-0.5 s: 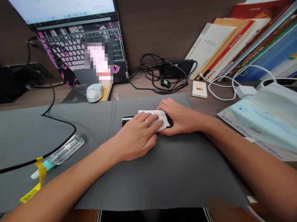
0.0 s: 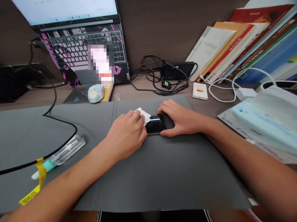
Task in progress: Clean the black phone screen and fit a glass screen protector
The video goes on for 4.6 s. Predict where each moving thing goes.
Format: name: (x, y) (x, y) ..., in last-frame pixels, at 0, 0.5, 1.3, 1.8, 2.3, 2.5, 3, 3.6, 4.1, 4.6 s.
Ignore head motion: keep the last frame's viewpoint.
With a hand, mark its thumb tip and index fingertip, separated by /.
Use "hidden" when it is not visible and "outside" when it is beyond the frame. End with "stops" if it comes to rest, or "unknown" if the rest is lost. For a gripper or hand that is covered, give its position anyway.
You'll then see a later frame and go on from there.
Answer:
white cleaning wipe: (142, 117) (130, 116) (134, 128) (129, 133) (133, 129) (131, 126) (126, 126) (118, 131) (120, 131) (127, 129)
left hand: (144, 125)/(141, 122) (136, 124)/(132, 121) (135, 119)/(134, 122) (129, 120)/(125, 124) (137, 117)/(134, 118) (135, 116)/(131, 118) (131, 114)/(126, 118) (126, 121)/(121, 122) (128, 121)/(121, 120) (132, 117)/(130, 114)

